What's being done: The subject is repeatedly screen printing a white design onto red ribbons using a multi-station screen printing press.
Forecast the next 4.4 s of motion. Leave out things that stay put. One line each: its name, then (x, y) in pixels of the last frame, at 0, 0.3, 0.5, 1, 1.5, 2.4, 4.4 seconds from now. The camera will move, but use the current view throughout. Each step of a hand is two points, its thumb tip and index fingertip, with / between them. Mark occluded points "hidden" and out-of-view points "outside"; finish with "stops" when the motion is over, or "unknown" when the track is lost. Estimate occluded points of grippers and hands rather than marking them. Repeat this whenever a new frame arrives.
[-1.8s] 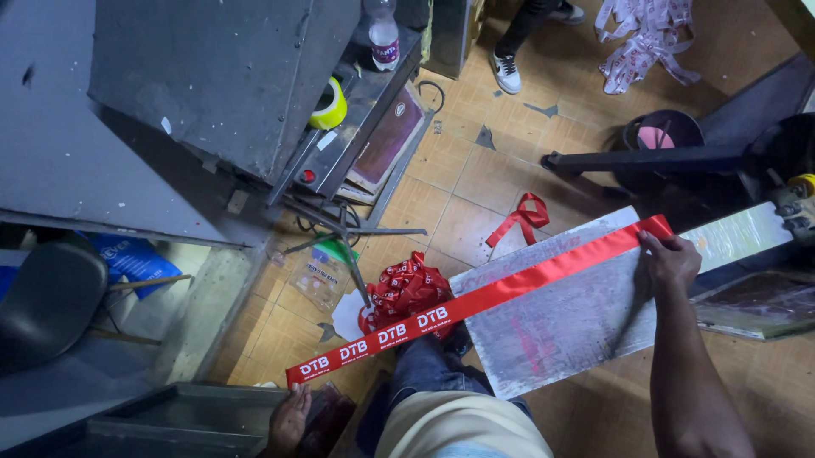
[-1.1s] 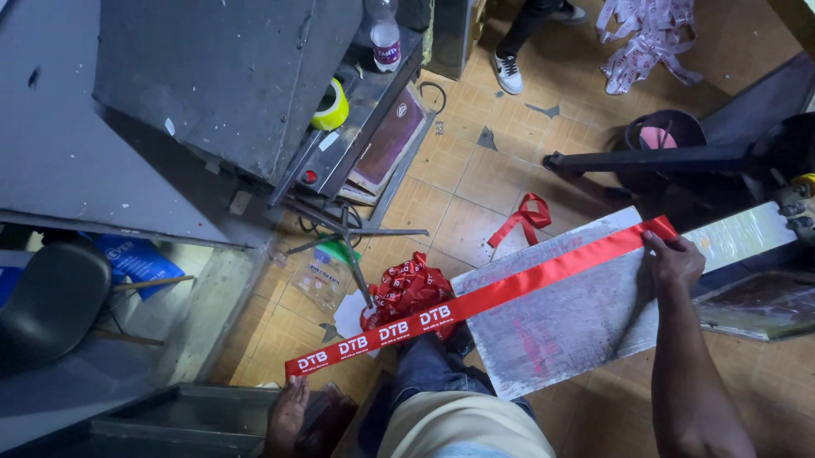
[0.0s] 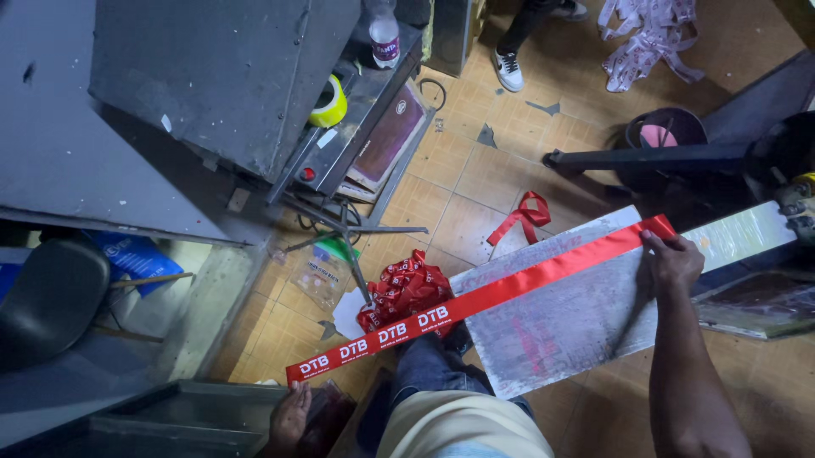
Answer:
long red satin ribbon: (481, 299) (481, 299) (485, 296) (542, 273) (541, 266) (398, 295) (398, 295)
left hand: (293, 391)/(296, 378) (295, 387)/(297, 380) (300, 387)/(304, 374) (457, 326)/(446, 301) (509, 345)/(492, 295) outside (544, 437)/(548, 405)
right hand: (644, 229)/(660, 232) (643, 230)/(659, 235) (643, 227)/(660, 238) (497, 332)/(499, 301) (603, 262)/(626, 235) outside unknown

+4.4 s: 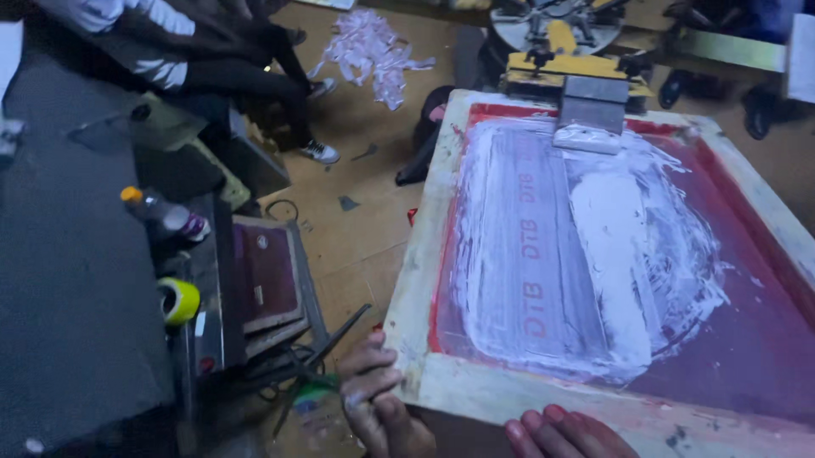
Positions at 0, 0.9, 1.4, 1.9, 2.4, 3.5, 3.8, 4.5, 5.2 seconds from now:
wooden-framed printing screen: (599, 261) (480, 275) (477, 266) (476, 265) (470, 270) (495, 273) (504, 275) (502, 273) (499, 267)
small grey squeegee: (591, 114) (591, 114) (483, 190) (423, 280) (411, 366) (506, 192) (446, 194) (407, 363) (448, 206)
left hand: (383, 406)/(396, 380) (386, 370)/(395, 361) (387, 365)/(390, 366) (393, 368)/(405, 373) (398, 369)/(408, 375) (430, 380)/(430, 378) (438, 383)/(440, 388) (443, 394)/(443, 395) (433, 384)/(430, 393)

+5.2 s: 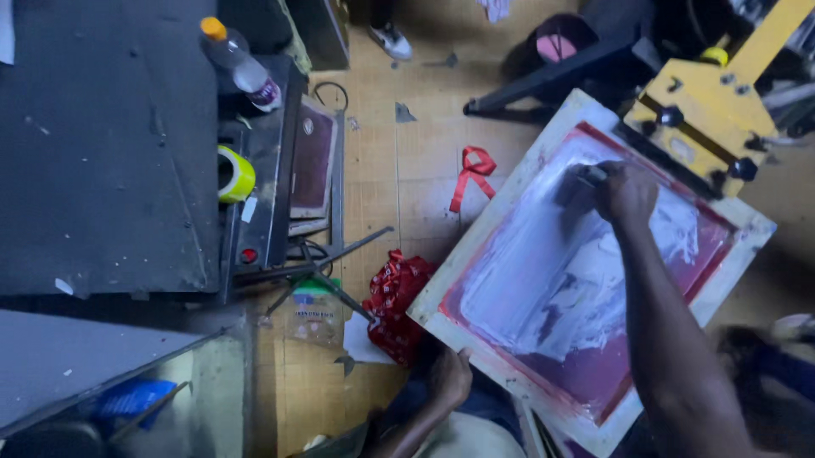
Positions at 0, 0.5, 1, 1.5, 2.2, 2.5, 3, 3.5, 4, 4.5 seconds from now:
wooden-framed printing screen: (588, 267) (590, 266) (581, 270) (580, 266) (583, 260) (578, 259) (573, 263) (575, 266) (571, 267) (585, 271)
small grey squeegee: (581, 187) (500, 310) (561, 305) (652, 189) (690, 175) stops
left hand: (468, 353)/(459, 358) (467, 349)/(458, 350) (462, 345)/(455, 350) (446, 336)/(444, 340) (460, 340)/(475, 347) (466, 344)/(472, 347) (476, 345)/(480, 353) (482, 346)/(478, 360) (479, 347)/(474, 362) (489, 363)/(476, 384)
right hand: (599, 189)/(596, 176) (504, 324)/(505, 299) (578, 300)/(576, 286) (645, 189)/(665, 163) (540, 393)/(533, 385) (563, 405)/(566, 395) (537, 398)/(536, 390) (516, 389)/(513, 379) (510, 388)/(507, 378) (517, 397)/(514, 385)

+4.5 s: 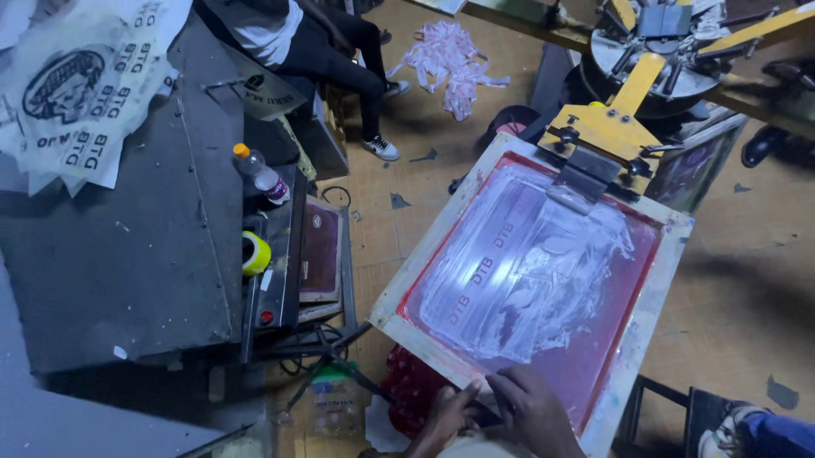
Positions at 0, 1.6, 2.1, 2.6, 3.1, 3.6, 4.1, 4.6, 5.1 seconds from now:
long red satin ribbon: (410, 385) (410, 385) (410, 385) (497, 265) (497, 268) (495, 266) (496, 266) (476, 303) (480, 318)
wooden-framed printing screen: (535, 277) hidden hidden (605, 206) (605, 206) (605, 206) (605, 206) hidden hidden
left hand: (479, 379)/(471, 402) (579, 437)/(576, 412) (509, 363)/(513, 373) (467, 351)/(466, 347) (470, 349)/(464, 350) (462, 332)/(466, 339) (490, 316)/(489, 330) (423, 432)/(425, 423) outside

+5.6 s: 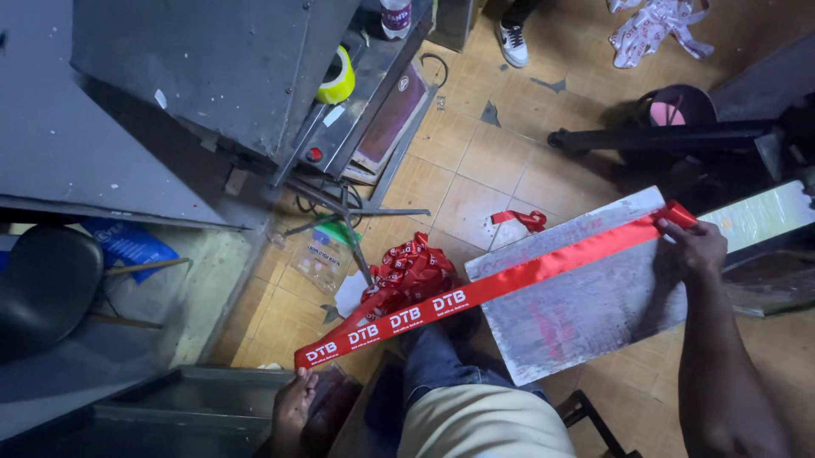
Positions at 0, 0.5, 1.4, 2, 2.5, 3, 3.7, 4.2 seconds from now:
long red satin ribbon: (497, 285) (498, 285) (505, 282) (551, 261) (573, 250) (565, 248) stops
left hand: (303, 367)/(308, 367) (308, 366)/(312, 367) (315, 366)/(320, 367) (348, 346)/(355, 345) (535, 336)/(525, 285) (515, 337)/(496, 289) (578, 371)/(579, 329) outside
right hand: (659, 220)/(675, 230) (656, 217)/(674, 227) (656, 213)/(673, 218) (647, 235)/(663, 241) (529, 300)/(532, 269) (584, 246)/(618, 221) (563, 350)/(558, 339) outside

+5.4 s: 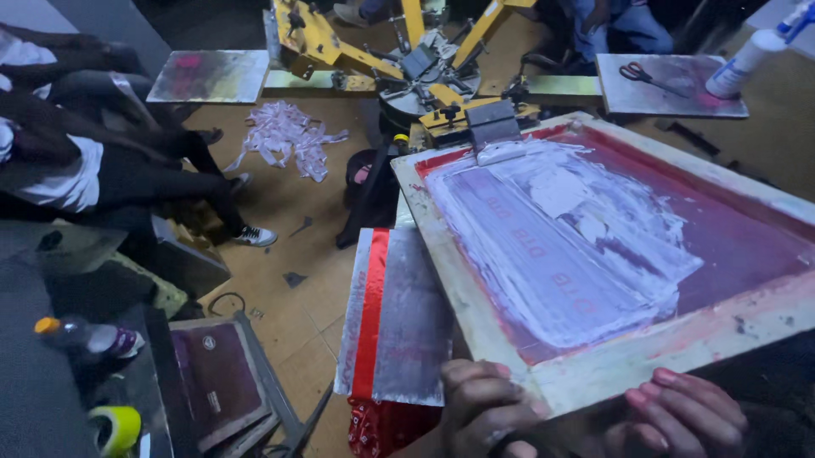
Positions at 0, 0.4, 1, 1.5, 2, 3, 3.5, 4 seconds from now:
wooden-framed printing screen: (599, 242) (551, 240) (457, 284) (409, 299) (412, 303) (433, 303) (435, 303) (435, 296)
small grey squeegee: (494, 131) (494, 131) (494, 131) (494, 131) (383, 220) (358, 249) (398, 247) (368, 256)
left hand: (524, 456)/(539, 411) (393, 419)/(388, 375) (406, 428)/(431, 445) (372, 418)/(390, 425) (366, 422)/(368, 419) (411, 420)/(420, 430) (423, 421)/(431, 435) (425, 420)/(432, 435)
right hand: (657, 432)/(640, 392) (604, 390)/(598, 367) (485, 442)/(484, 422) (416, 231)/(415, 224) (393, 210)/(398, 202) (378, 236)/(382, 231) (410, 240)/(412, 233) (396, 248)/(394, 242)

